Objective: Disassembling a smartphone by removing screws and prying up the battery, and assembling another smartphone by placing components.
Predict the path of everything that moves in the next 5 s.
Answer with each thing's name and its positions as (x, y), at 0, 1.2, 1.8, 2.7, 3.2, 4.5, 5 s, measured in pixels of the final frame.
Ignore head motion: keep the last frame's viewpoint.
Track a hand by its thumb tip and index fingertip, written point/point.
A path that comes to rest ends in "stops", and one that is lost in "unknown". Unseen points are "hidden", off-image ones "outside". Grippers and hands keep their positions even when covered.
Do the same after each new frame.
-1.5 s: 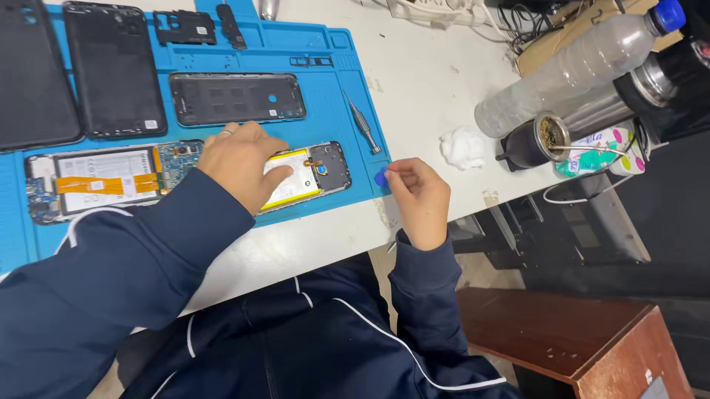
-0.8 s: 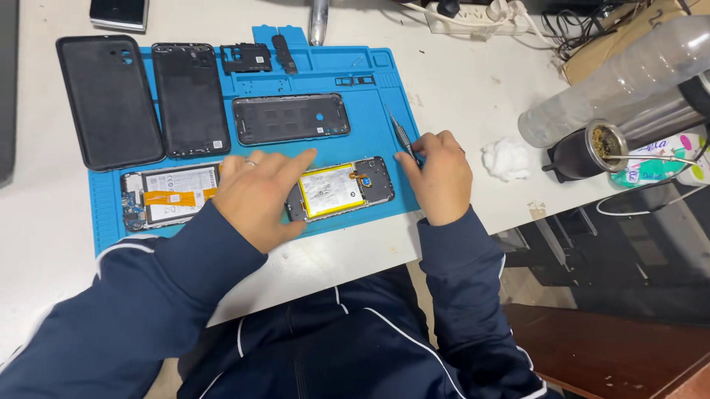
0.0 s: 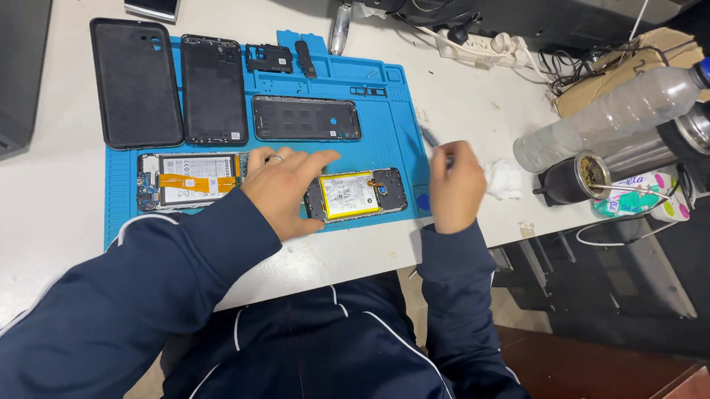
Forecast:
precision screwdriver: (433, 142) (338, 153) (337, 152) (325, 150) (320, 156) (339, 156) (332, 150)
left hand: (316, 223)/(336, 157) (305, 171)/(301, 171) (303, 175)/(304, 171) stops
right hand: (439, 150)/(442, 151) (343, 139)/(346, 144) (343, 140)/(346, 142) (330, 143)/(317, 131) (325, 145)/(326, 126) (339, 160)/(328, 155) (334, 146)/(321, 144)

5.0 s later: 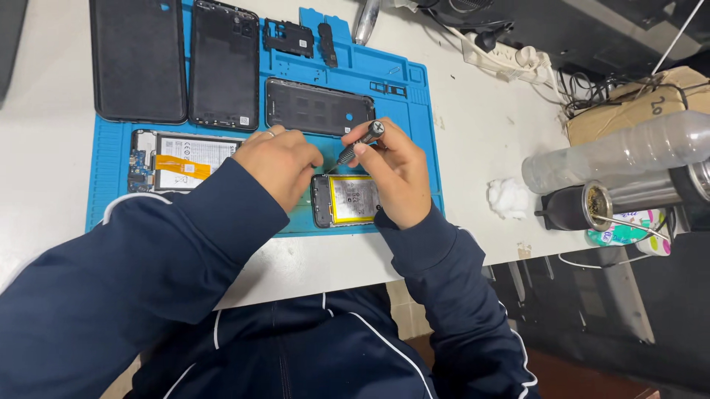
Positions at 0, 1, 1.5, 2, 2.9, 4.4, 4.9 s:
right hand: (358, 145)/(343, 139) (360, 150)/(347, 147) (358, 152)/(344, 144) (359, 157)/(352, 139) (349, 150)/(350, 147) (358, 142)/(342, 144) (341, 151)/(352, 138)

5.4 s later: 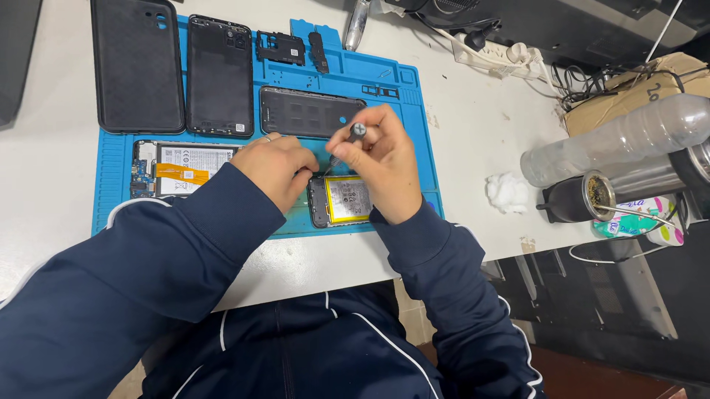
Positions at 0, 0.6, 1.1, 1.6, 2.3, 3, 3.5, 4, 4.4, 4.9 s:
precision screwdriver: (344, 149) (342, 144) (341, 144) (343, 145) (340, 149) (332, 153) stops
right hand: (332, 142)/(343, 127) (345, 137)/(346, 123) (345, 139)/(333, 136) (341, 140)/(344, 126) (348, 138)/(336, 138) (336, 144)/(326, 144) (335, 145)/(325, 145) (332, 155)/(322, 149) (323, 156)/(320, 152) (325, 151)/(324, 147)

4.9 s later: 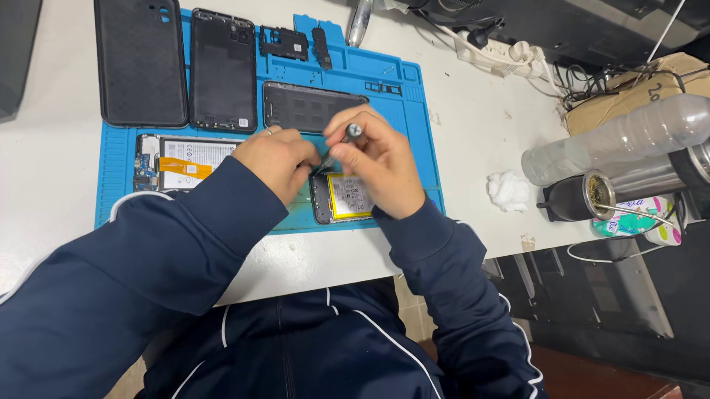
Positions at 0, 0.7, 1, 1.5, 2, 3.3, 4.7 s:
precision screwdriver: (337, 150) (344, 149) (352, 143) (349, 145) (347, 159) (343, 146) (340, 147)
left hand: (305, 167)/(309, 163) (321, 320)/(343, 222) (291, 308)/(332, 227) (365, 273)/(387, 232) (355, 300)/(375, 226) (317, 289)/(328, 236) (312, 258)/(320, 239)
right hand: (329, 146)/(328, 142) (345, 150)/(338, 139) (350, 140)/(344, 135) (340, 144)/(342, 144) (336, 162)/(336, 155) (343, 145)/(335, 148) (331, 148)/(342, 134)

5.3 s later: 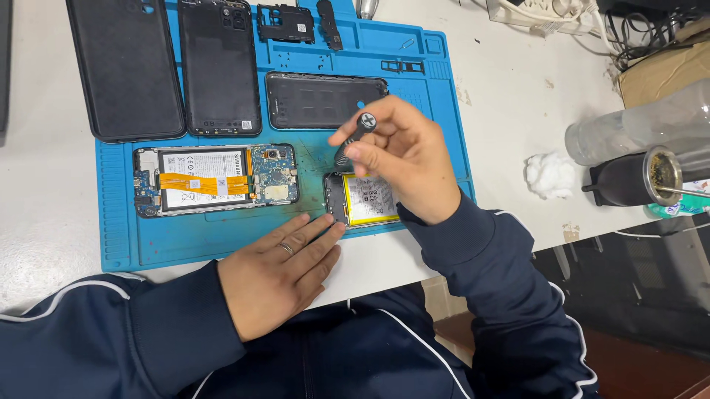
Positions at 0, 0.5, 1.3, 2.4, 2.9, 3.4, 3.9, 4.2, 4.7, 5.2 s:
precision screwdriver: (352, 143) (352, 147) (347, 144) (356, 156) (351, 165) (345, 178) (345, 171) (350, 173) (348, 171) (341, 175)
left hand: (331, 273)/(339, 249) (324, 284)/(339, 228) (319, 276)/(335, 228) stops
right hand: (348, 149)/(357, 131) (347, 153)/(356, 138) (355, 142)/(333, 127) (340, 162)/(337, 158) (335, 171)/(332, 167) (344, 180)/(330, 184) (345, 174)/(331, 164) (342, 179)/(341, 175) (338, 186)/(346, 162) (347, 171)/(329, 178)

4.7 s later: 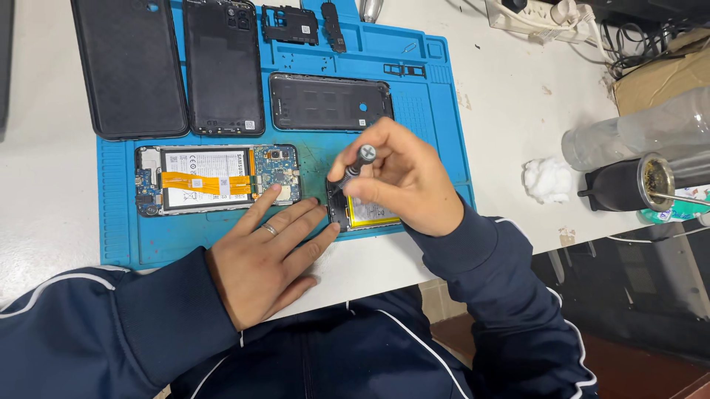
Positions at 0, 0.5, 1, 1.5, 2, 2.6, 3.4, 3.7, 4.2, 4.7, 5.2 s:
precision screwdriver: (354, 170) (347, 173) (349, 167) (352, 176) (350, 170) (254, 165) (368, 157) (375, 160) (360, 166) (358, 167) (362, 177)
right hand: (344, 184)/(352, 161) (353, 170)/(335, 176) (349, 170)/(348, 165) (342, 184)/(356, 167) (347, 173)/(335, 154) (319, 187)/(336, 185) (365, 172)/(370, 153) (375, 161)/(364, 153) (358, 169)/(352, 161) (358, 171)/(349, 162) (360, 177)/(367, 172)

